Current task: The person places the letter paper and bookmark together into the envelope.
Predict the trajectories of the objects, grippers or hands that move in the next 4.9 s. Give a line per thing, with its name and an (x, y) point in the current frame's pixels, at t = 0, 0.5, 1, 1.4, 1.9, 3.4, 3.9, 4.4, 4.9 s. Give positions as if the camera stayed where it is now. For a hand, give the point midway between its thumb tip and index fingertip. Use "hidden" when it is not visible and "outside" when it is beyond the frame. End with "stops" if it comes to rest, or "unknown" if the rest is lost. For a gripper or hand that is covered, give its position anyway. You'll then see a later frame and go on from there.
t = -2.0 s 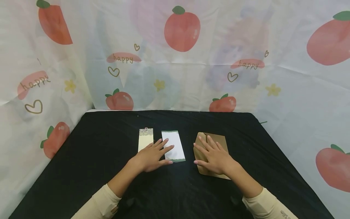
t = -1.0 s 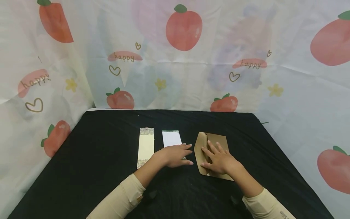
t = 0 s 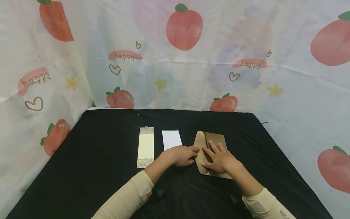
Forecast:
left hand: (202, 158) (202, 160) (202, 160) (202, 159) (202, 160) (201, 159) (201, 158) (197, 153) (182, 141)
right hand: (209, 156) (209, 156) (211, 156) (211, 156) (212, 159) (213, 162) stops

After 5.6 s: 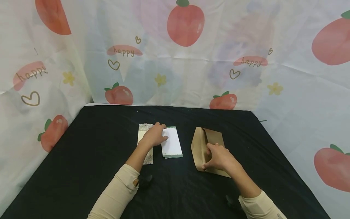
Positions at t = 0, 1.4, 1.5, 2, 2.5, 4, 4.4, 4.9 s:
left hand: (173, 133) (179, 136) (179, 135) (177, 139) (177, 139) (178, 136) stops

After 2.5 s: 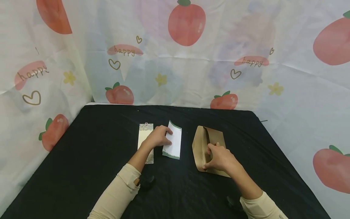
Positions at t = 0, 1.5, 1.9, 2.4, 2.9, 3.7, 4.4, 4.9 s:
folded white letter paper with green edges: (173, 141) (172, 139) (174, 138) (174, 138) (176, 137) (180, 138) (186, 139) (189, 141)
left hand: (178, 139) (178, 135) (179, 135) (181, 135) (182, 134) (185, 133) (189, 136) (192, 138)

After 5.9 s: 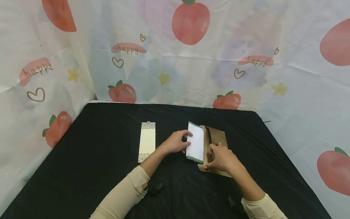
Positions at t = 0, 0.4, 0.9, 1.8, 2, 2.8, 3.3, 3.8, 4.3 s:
folded white letter paper with green edges: (195, 142) (197, 143) (199, 143) (203, 145) (203, 143) (204, 143) stops
left hand: (198, 140) (199, 140) (200, 141) (204, 140) (204, 140) (205, 142) (207, 143) stops

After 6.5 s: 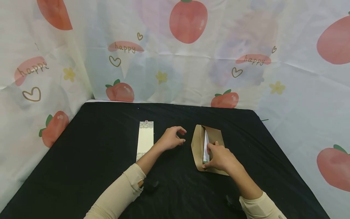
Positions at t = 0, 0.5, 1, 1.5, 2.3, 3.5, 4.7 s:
cream bookmark with patterned ends: (145, 141) (145, 141) (145, 141) (145, 141) (145, 142) (146, 140) (154, 134)
left hand: (192, 137) (185, 136) (174, 133) (163, 130) (151, 128) (155, 133) (161, 128)

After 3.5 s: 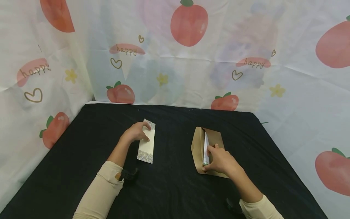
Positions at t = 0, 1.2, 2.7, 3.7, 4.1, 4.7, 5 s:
cream bookmark with patterned ends: (147, 142) (154, 135) (180, 137) (191, 145) (192, 147) stops
left hand: (156, 135) (162, 130) (185, 132) (196, 139) (197, 141) stops

